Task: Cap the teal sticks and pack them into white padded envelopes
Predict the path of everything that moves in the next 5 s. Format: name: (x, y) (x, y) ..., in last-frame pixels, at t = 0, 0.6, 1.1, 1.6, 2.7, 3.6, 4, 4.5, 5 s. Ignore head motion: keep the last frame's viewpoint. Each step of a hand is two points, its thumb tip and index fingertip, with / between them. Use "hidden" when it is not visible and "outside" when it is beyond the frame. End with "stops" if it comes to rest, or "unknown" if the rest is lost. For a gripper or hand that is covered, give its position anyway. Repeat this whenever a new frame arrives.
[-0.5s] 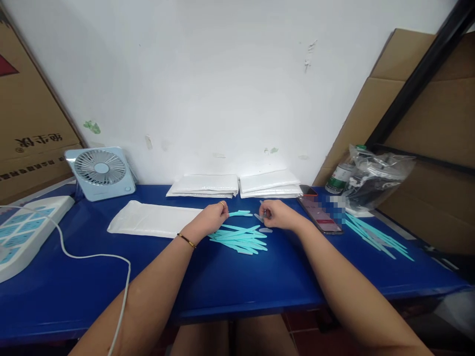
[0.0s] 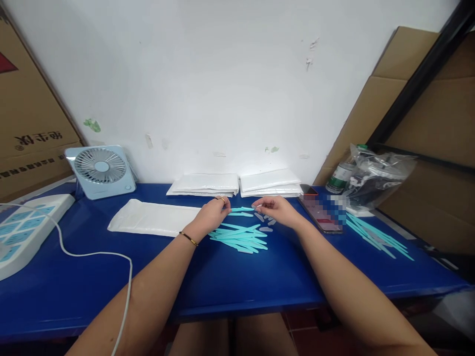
teal stick: hidden hidden hidden (238, 223) (239, 211) hidden hidden hidden hidden
teal stick: hidden hidden hidden hidden hidden (239, 229) (241, 218) hidden hidden
teal stick: hidden hidden hidden hidden hidden hidden hidden (240, 232) (239, 212)
clear plastic cap: hidden hidden hidden hidden hidden hidden hidden (277, 223) (263, 209)
left hand: (230, 210)/(228, 211) (232, 212)/(231, 212) (243, 231)/(239, 228) (235, 223)/(235, 227) (235, 209)/(235, 214) (236, 226)/(235, 229) (237, 217)/(235, 219) (240, 232)/(238, 230) (238, 215)/(234, 216)
right hand: (257, 209)/(253, 207) (251, 213)/(245, 211) (258, 215)/(260, 216) (262, 205)/(264, 203) (262, 206)/(262, 204) (268, 226)/(269, 223) (264, 222)/(264, 218) (282, 225)/(279, 221) (266, 210)/(266, 208)

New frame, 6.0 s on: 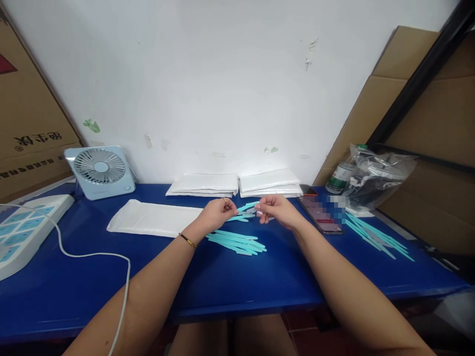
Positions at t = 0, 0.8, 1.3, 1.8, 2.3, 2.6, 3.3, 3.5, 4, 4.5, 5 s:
teal stick: hidden hidden (238, 237) (238, 213) (238, 212) (238, 212) hidden hidden hidden hidden hidden
teal stick: hidden hidden hidden hidden hidden hidden (243, 241) (242, 224) (238, 214) (239, 215) hidden
clear plastic cap: hidden hidden (272, 222) (260, 209) (256, 210) (255, 209) hidden hidden hidden hidden hidden
clear plastic cap: hidden hidden hidden hidden hidden hidden (264, 222) (262, 221) (259, 212) (254, 215) hidden
left hand: (239, 212)/(235, 212) (233, 215)/(231, 215) (238, 235)/(235, 235) (234, 211)/(234, 215) (235, 210)/(234, 213) (235, 210)/(234, 213) (241, 242)/(238, 244) (239, 223)/(237, 227) (233, 214)/(231, 215) (236, 215)/(234, 217) (239, 235)/(238, 231)
right hand: (258, 205)/(260, 210) (265, 204)/(268, 208) (278, 216)/(277, 213) (264, 208)/(261, 207) (257, 211)/(256, 210) (257, 210)/(255, 209) (272, 227)/(268, 224) (269, 225)/(266, 223) (264, 217)/(260, 215) (257, 219)/(254, 218) (268, 216)/(266, 216)

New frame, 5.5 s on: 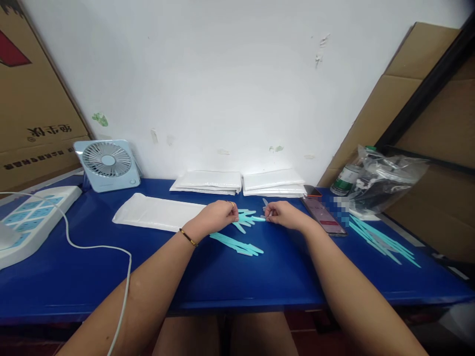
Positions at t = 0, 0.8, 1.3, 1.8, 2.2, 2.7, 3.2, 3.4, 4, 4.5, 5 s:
teal stick: hidden hidden hidden hidden (238, 243) (242, 231) (236, 212) (238, 213) (238, 212) (240, 213) hidden
clear plastic cap: hidden hidden hidden hidden (266, 208) (266, 215) (260, 212) (259, 213) (261, 210) (256, 213) hidden
left hand: (237, 218)/(236, 221) (233, 213)/(232, 215) (231, 211)/(229, 214) (234, 213)/(233, 216) (236, 240)/(237, 235) (237, 232)/(235, 232) (232, 215)/(231, 216) (232, 215)/(231, 216) (233, 213)/(231, 213) (235, 218)/(235, 219) (234, 243)/(236, 236)
right hand: (269, 220)/(267, 219) (259, 217)/(259, 215) (264, 213)/(263, 212) (260, 214)/(257, 213) (272, 212)/(270, 211) (271, 219)/(269, 215) (264, 216)/(264, 214) (263, 218)/(262, 215) (264, 213)/(264, 213) (256, 221)/(255, 219) (271, 208)/(266, 209)

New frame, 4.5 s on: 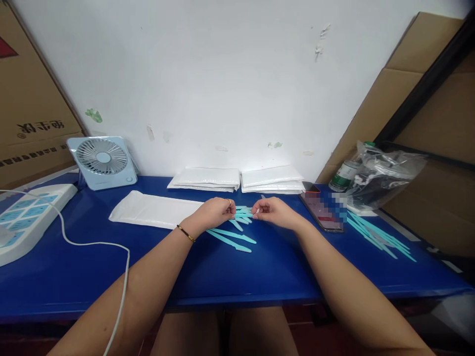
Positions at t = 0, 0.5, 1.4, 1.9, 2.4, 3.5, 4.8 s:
bunch of teal sticks: (239, 215) (239, 215) (239, 215) (239, 215) (239, 215) (232, 217) (247, 208)
teal stick: (233, 234) (235, 235) (236, 203) hidden hidden hidden hidden
teal stick: (229, 241) (229, 241) (229, 241) (229, 241) (238, 213) hidden hidden
clear plastic cap: hidden hidden hidden (262, 201) (270, 194) (248, 215) hidden
left hand: (233, 215)/(233, 216) (232, 240)/(233, 233) (233, 205)/(231, 206) (233, 230)/(235, 220) (242, 214)/(241, 214) (233, 234)/(237, 205) (237, 218)/(237, 209)
right hand: (254, 218)/(253, 216) (269, 205)/(264, 205) (259, 198)/(258, 201) (265, 200)/(266, 199) (270, 200)/(266, 191) (250, 216)/(252, 215) (262, 194)/(260, 181)

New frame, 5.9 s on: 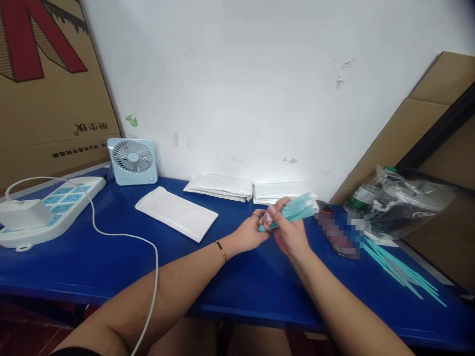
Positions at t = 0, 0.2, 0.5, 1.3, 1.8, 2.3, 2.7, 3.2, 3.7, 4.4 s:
white padded envelope: (177, 214) (177, 214) (180, 212) (234, 197) (242, 216) (235, 218) (239, 214) (242, 216) (244, 215) (233, 202)
bunch of teal sticks: (289, 212) (292, 211) (278, 212) (283, 216) (287, 215) (296, 211) (291, 208) (297, 206) (280, 194) hidden
right hand: (273, 207)/(278, 211) (275, 205)/(279, 212) (267, 206)/(271, 212) (267, 214)/(272, 216) (274, 221)/(277, 220) (297, 193)/(297, 202) (296, 193)/(288, 201) (305, 191)/(293, 198) (263, 194)/(257, 194) (268, 183)/(267, 172)

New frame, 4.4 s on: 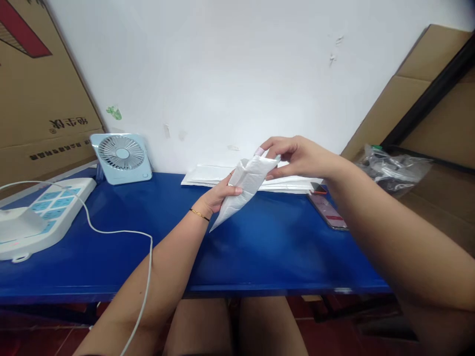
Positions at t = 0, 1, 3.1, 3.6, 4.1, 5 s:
white padded envelope: (239, 190) (269, 261) (226, 172) (226, 174) (225, 170) (234, 172)
white padded envelope: (286, 181) (286, 181) hidden (302, 167) (284, 202) (239, 210)
left hand: (243, 190)/(249, 169) (264, 312)/(262, 309) (243, 263)/(246, 248) (214, 181)/(214, 184) (206, 179)/(205, 182) (228, 187)/(227, 184)
right hand: (272, 168)/(269, 158) (293, 301)/(286, 295) unknown

